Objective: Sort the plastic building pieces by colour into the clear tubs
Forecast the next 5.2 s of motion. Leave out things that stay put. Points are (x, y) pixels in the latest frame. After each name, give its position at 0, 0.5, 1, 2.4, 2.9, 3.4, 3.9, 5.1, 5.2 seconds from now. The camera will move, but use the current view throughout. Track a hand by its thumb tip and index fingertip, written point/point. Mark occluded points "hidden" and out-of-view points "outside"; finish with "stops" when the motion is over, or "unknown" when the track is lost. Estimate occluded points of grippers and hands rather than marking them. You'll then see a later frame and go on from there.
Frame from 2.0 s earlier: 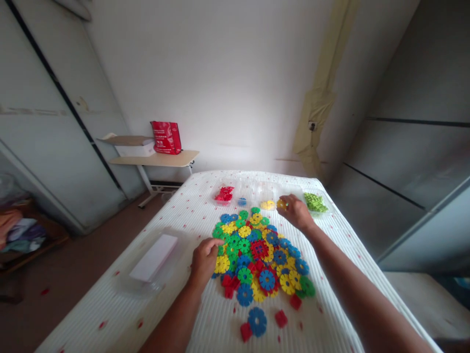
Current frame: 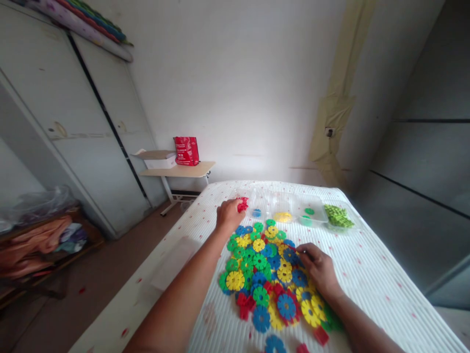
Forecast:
pile of colourful plastic building pieces: (273, 277) (273, 277) (273, 276) (280, 288) (285, 288) (283, 289) (282, 292) (284, 285) (284, 286)
left hand: (242, 211)/(243, 203) (234, 221)/(238, 218) (250, 234)/(250, 226) (280, 237)/(281, 232) (300, 249)/(304, 248) (272, 244)/(278, 245) outside/(265, 294) (241, 267)/(241, 249) (239, 258)/(239, 243)
right hand: (301, 253)/(297, 253) (302, 254)/(298, 255) (303, 254)/(299, 254) (311, 250)/(306, 249) (326, 245)/(319, 242) (327, 247)/(319, 245) (325, 247)/(318, 245) (344, 307)/(329, 288) (349, 331)/(331, 297)

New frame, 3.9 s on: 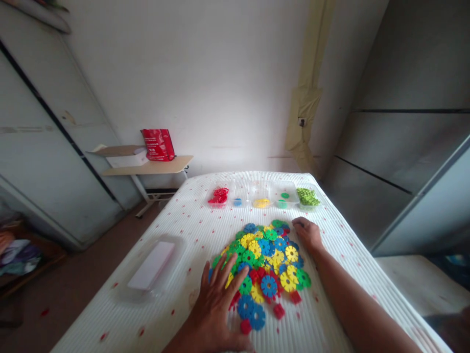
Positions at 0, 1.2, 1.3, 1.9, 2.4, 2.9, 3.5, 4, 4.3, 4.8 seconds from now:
green flower-shaped disc: (303, 279) (303, 279) (303, 279) (304, 274) (276, 233) (284, 214) (276, 220) (277, 218) (288, 194) (282, 197)
left hand: (244, 349)/(245, 272) (222, 253)/(222, 237) (220, 245)/(220, 231) (217, 240)/(223, 237) stops
right hand: (297, 224)/(292, 224) (309, 268)/(299, 257) (312, 286)/(300, 263) (304, 284)/(300, 269) (276, 238)/(270, 227) (281, 219)/(279, 211) (276, 225)/(275, 218) (277, 221)/(276, 217) (286, 196)/(288, 192) (286, 185)/(286, 183)

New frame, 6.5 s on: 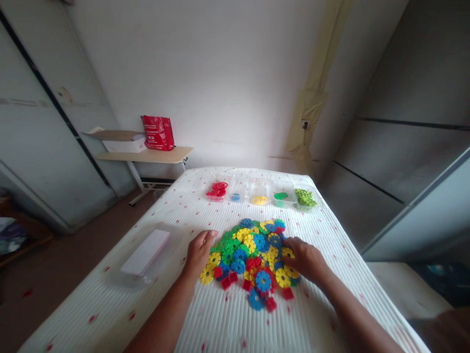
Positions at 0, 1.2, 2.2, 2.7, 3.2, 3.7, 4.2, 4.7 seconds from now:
small bunch of yellow flower-shaped discs: (288, 254) (293, 265) (285, 268) (269, 196) (259, 195) stops
left hand: (213, 233)/(218, 234) (214, 233)/(218, 234) (214, 233)/(218, 235) (214, 232)/(218, 234) (215, 233)/(218, 234) (240, 228)/(247, 217) (241, 228)/(253, 221) (242, 229)/(248, 221)
right hand: (286, 257)/(283, 246) (295, 275)/(287, 261) (290, 279)/(281, 267) (266, 200)/(267, 191) (275, 209)/(273, 209) (287, 221)/(284, 222) stops

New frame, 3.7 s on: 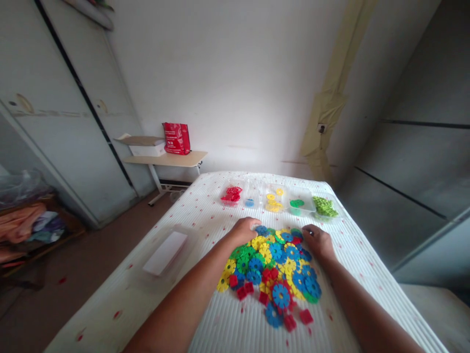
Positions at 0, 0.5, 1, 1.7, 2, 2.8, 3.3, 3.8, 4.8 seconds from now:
blue flower-shaped disc: (261, 230) (263, 230) (259, 228) (263, 228) (264, 229) (252, 200) stops
left hand: (255, 235)/(262, 224) (256, 236)/(268, 228) (256, 236)/(263, 228) (261, 236)/(267, 229) (262, 238)/(265, 229) (249, 197)/(251, 189) (230, 231)/(235, 229) (226, 239)/(230, 237) (226, 239)/(230, 237)
right hand: (305, 231)/(302, 232) (304, 231)/(301, 233) (305, 231)/(301, 233) (304, 232)/(301, 232) (305, 232)/(301, 233) (305, 232)/(300, 233) (306, 232)/(301, 231) (303, 241)/(291, 231) (299, 240)/(291, 231)

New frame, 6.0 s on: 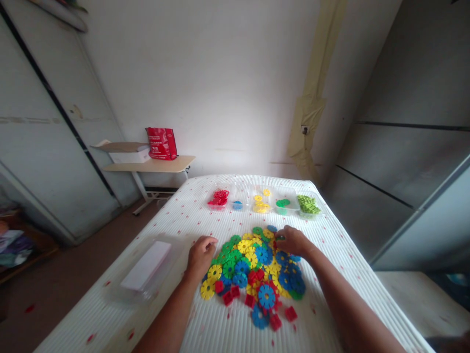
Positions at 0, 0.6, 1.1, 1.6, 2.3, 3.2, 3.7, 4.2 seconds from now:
small bunch of green flower-shaped discs: (279, 237) (269, 235) (269, 239) (270, 235) (254, 229) (252, 227) (250, 229) (284, 195)
right hand: (277, 243)/(275, 240) (272, 237)/(269, 233) (272, 244)/(265, 235) (271, 241)/(267, 235) (252, 232)/(254, 224) (252, 229)/(256, 221) (251, 229)/(253, 221) (282, 197)/(287, 192)

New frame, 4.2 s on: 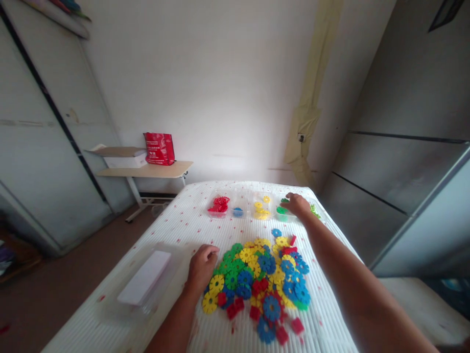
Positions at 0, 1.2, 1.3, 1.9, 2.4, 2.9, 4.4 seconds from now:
pile of colourful plastic building pieces: (258, 279) (258, 277) (257, 272) (255, 260) (265, 264) stops
left hand: (214, 254)/(219, 252) (244, 329)/(237, 271) (242, 308)/(237, 264) (230, 265)/(227, 245) (228, 266)/(233, 256) (238, 271)/(247, 269) (235, 274)/(246, 260)
right hand: (283, 204)/(287, 199) (273, 320)/(265, 275) (265, 309)/(258, 268) (262, 259)/(256, 243) (304, 235)/(300, 233) (299, 237)/(295, 236) (299, 239)/(294, 238)

